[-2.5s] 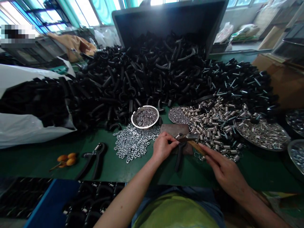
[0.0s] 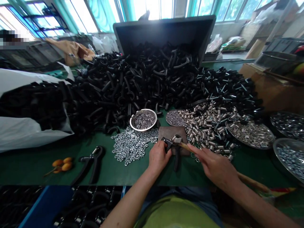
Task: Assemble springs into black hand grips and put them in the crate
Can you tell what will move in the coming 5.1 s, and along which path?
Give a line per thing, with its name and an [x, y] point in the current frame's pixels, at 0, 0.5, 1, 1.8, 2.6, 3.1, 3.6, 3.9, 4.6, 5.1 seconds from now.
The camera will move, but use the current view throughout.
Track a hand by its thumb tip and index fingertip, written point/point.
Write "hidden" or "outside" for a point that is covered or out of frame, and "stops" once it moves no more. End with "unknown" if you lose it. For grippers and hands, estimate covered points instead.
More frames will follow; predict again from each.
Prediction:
wooden-handled hammer: [205, 158] [209, 174] [208, 174] [208, 174] [212, 174] [197, 154] [196, 150] [198, 147] [201, 161] [201, 158]
assembled black hand grip: [173, 150] [160, 147] [165, 155] stops
left hand: [169, 149]/[167, 148] [156, 148]/[157, 143] [159, 157]/[165, 149] [160, 157]/[163, 153] [161, 154]/[165, 149] [162, 154]/[166, 150] [162, 155]/[165, 149] [161, 155]/[161, 153] stops
right hand: [204, 159]/[189, 145] [199, 172]/[189, 167] [178, 138]/[177, 140] [167, 141]/[168, 140] [199, 176]/[196, 173] [187, 145]/[181, 137] [185, 145]/[180, 138] [190, 144]/[183, 134] [185, 156]/[176, 147] [186, 153]/[175, 143]

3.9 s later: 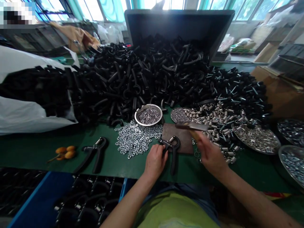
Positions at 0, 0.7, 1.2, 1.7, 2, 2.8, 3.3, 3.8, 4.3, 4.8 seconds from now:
wooden-handled hammer: [205, 147] [207, 161] [208, 158] [207, 161] [209, 153] [202, 163] [204, 171] [207, 172] stops
assembled black hand grip: [171, 150] [170, 152] [171, 152] [171, 152] [171, 152] [152, 148] [92, 149] stops
black grip handle: hidden hidden hidden hidden hidden hidden hidden hidden [168, 101] [172, 135]
left hand: [165, 152]/[166, 149] [165, 152]/[166, 150] [165, 152]/[166, 150] [165, 151]/[165, 150] [165, 152]/[166, 150] [144, 146]/[142, 146] [97, 141]/[95, 139] [164, 104]/[166, 104] [169, 101]/[168, 101] [180, 140]/[179, 139]
right hand: [197, 143]/[190, 132] [191, 155]/[182, 145] [192, 152]/[182, 141] [191, 154]/[183, 145] [197, 145]/[190, 135] [199, 168]/[192, 155] [191, 169]/[186, 161] [215, 148]/[207, 144] [216, 138]/[214, 134] [232, 169]/[225, 153]

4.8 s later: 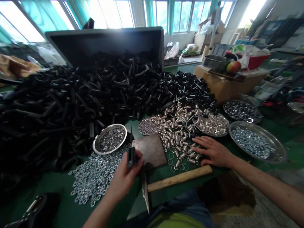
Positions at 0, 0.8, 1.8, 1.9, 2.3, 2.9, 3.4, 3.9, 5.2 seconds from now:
black grip handle: [132, 157] [171, 141] [117, 184] [118, 183] [120, 183] [127, 193] [136, 197] [145, 194] [144, 194]
steel coil spring: hidden hidden [162, 165] [160, 170] [158, 171] [150, 182] [151, 172] [148, 171] [148, 163]
left hand: [141, 160]/[141, 157] [172, 144]/[171, 142] [112, 188]/[117, 179] [112, 187]/[117, 179] [112, 187]/[118, 184] [142, 186]/[140, 183] [141, 185]/[142, 185] [158, 183]/[156, 178] [143, 166]/[153, 175]
right hand: [202, 162]/[192, 149] [175, 122]/[175, 114] [159, 169]/[162, 164] [156, 172]/[159, 168] [156, 173]/[155, 171] [146, 183]/[149, 181] [145, 177]/[148, 173] [143, 175]/[144, 173] [152, 171]/[147, 172]

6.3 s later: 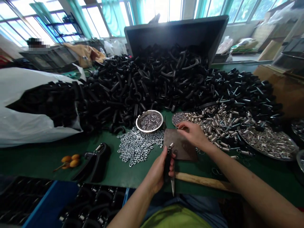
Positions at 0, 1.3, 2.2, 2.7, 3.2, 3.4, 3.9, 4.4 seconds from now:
black grip handle: [167, 163] [172, 163] [169, 165] [165, 165] [169, 156] [172, 151] stops
steel coil spring: [171, 146] [168, 142] [164, 142] [160, 141] [166, 137] [173, 137] [176, 140] [179, 143]
black-knobbed adjusting screw: hidden hidden [171, 152] [173, 151] [175, 147] [178, 147] [177, 152] [177, 152]
left hand: [166, 147]/[176, 156] [169, 144]/[172, 152] [167, 147]/[170, 151] [164, 147]/[167, 149] [170, 145]/[166, 143] [182, 152]/[168, 141] [183, 161]/[174, 144] [180, 158]/[174, 144]
right hand: [179, 131]/[178, 129] [243, 104]/[238, 103] [177, 155]/[173, 152] [175, 153]/[173, 147] [176, 145]/[175, 144] [177, 141]/[175, 148] [149, 122]/[149, 122] [165, 127]/[164, 129]

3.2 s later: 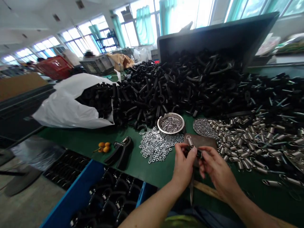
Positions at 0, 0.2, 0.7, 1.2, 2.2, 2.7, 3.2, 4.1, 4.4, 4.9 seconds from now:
wooden-handled hammer: [223, 199] [223, 199] [223, 199] [223, 199] [223, 199] [223, 199] [223, 199] [223, 199] [240, 199] [234, 171]
black grip handle: [192, 161] [195, 157] [195, 157] [195, 159] [196, 159] [186, 150] [192, 159] [191, 157] stops
steel coil spring: [190, 142] [197, 143] [199, 147] [201, 151] [203, 150] [198, 142] [194, 141] [202, 150] [202, 149] [201, 151]
black-knobbed adjusting screw: [199, 154] [202, 155] [199, 159] [199, 160] [199, 161] hidden hidden [197, 160] stops
left hand: [194, 150]/[189, 148] [206, 161]/[191, 146] [205, 170]/[196, 151] [202, 167]/[195, 151] [202, 168]/[200, 150] [193, 145]/[190, 141] [184, 142]/[193, 147] [198, 166]/[196, 148] [198, 166]/[194, 149] [199, 167]/[194, 150]
right hand: [202, 152]/[199, 150] [202, 148]/[198, 155] [171, 124]/[170, 124] [188, 132]/[186, 133] [205, 128]/[204, 129] [207, 130]/[208, 129] [199, 147]/[199, 149] [210, 169]/[208, 167] [215, 194]/[212, 187] [223, 159]/[213, 148]

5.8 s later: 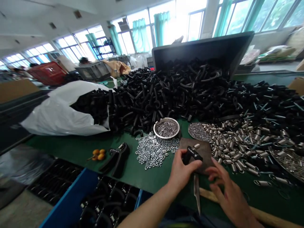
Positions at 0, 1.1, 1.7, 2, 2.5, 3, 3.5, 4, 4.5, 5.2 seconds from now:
black grip handle: [189, 157] [204, 175] [209, 188] [202, 186] [197, 185] [198, 188] [197, 172] stops
steel coil spring: [196, 146] [202, 150] [204, 159] [199, 153] [195, 155] [194, 162] [194, 157] [194, 153] [193, 149] [193, 150]
black-knobbed adjusting screw: [199, 159] hidden [223, 181] [209, 167] hidden hidden hidden hidden [200, 158] hidden
hooked black grip handle: hidden [156, 138] [186, 167] [185, 161] [181, 166] [183, 172] [187, 152] [184, 162] stops
left hand: [200, 164]/[191, 154] [161, 135]/[161, 132] [212, 184]/[197, 166] [203, 173]/[194, 160] [198, 179]/[185, 148] [198, 185]/[185, 156] [198, 161]/[190, 144] [166, 129]/[166, 128] [165, 125]/[165, 125] [187, 152]/[186, 154]
right hand: [210, 179]/[208, 163] [209, 155]/[203, 155] [207, 167]/[205, 172] [207, 168]/[201, 166] [192, 160]/[193, 167] [193, 171]/[191, 173] [192, 151]/[195, 154] [168, 127]/[169, 126] [174, 126]/[172, 124] [192, 144]/[192, 146]

